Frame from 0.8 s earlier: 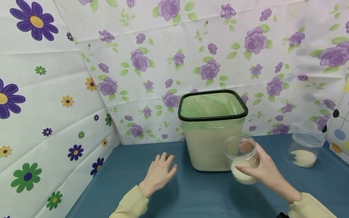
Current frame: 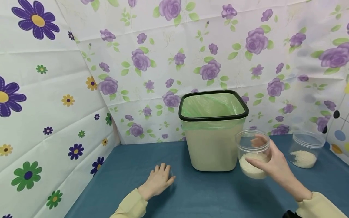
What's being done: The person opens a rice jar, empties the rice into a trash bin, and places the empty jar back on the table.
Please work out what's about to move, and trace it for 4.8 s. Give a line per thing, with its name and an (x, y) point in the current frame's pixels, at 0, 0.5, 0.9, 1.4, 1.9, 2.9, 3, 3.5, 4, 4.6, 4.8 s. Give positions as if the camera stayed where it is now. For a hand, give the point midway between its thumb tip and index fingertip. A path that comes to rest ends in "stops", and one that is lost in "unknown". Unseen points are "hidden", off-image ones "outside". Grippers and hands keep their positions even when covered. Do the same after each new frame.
clear plastic rice jar: (254, 154) (259, 151) (263, 148) (266, 146) (267, 145) (269, 142) (269, 141) (271, 139) (272, 133) (272, 128) (273, 126)
left hand: (171, 171) (171, 173) (170, 176) (169, 178) (171, 175) (175, 146) (175, 144) (175, 134) (174, 124) (174, 113) (175, 109)
right hand: (246, 146) (252, 142) (256, 139) (258, 137) (260, 136) (262, 133) (262, 133) (264, 130) (264, 125) (265, 119) (265, 118)

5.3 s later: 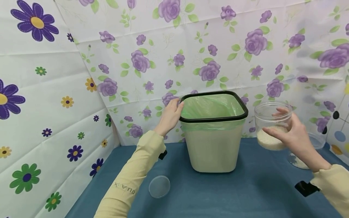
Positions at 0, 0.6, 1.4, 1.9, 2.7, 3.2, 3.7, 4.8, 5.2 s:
clear plastic rice jar: (273, 126) (274, 125) (275, 119) (272, 106) (260, 93) (258, 89) (254, 83) (232, 87) (231, 90)
right hand: (265, 119) (266, 118) (268, 112) (264, 99) (254, 87) (252, 83) (246, 81) (227, 89) (224, 91)

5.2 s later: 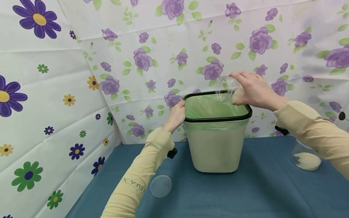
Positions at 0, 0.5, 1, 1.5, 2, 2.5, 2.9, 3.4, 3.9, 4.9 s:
clear plastic rice jar: (235, 89) (232, 92) (231, 93) (231, 91) (228, 87) (222, 91) (223, 90) (225, 91) (225, 90) (226, 85)
right hand: (228, 91) (226, 93) (224, 94) (223, 94) (217, 93) (214, 99) (215, 99) (216, 99) (213, 98) (221, 86)

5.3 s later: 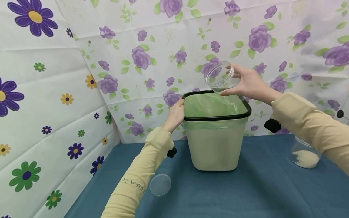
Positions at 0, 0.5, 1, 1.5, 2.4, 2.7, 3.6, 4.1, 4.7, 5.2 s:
clear plastic rice jar: (225, 81) (226, 82) (227, 84) (229, 87) (226, 107) (224, 118) (205, 152) (200, 160) (195, 165) (190, 171)
right hand: (220, 81) (221, 82) (223, 79) (225, 80) (222, 100) (220, 108) (202, 144) (196, 152) (192, 158) (188, 164)

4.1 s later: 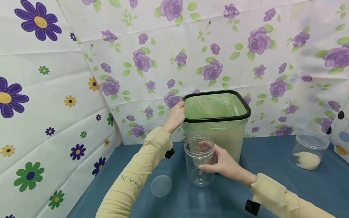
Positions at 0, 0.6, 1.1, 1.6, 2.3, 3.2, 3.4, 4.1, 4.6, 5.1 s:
clear plastic rice jar: (200, 161) (195, 166) (190, 172) (187, 174) (185, 177) stops
right hand: (196, 153) (192, 159) (188, 165) (185, 168) (183, 172) (181, 171) (182, 171) (197, 174) (210, 176) (224, 172)

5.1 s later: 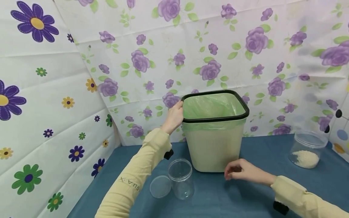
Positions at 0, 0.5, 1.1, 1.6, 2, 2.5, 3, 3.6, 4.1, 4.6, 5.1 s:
right hand: (223, 172) (235, 156) (246, 143) (262, 132) (284, 126) (307, 128) (314, 136) (309, 141) (308, 143) (307, 143) (310, 144)

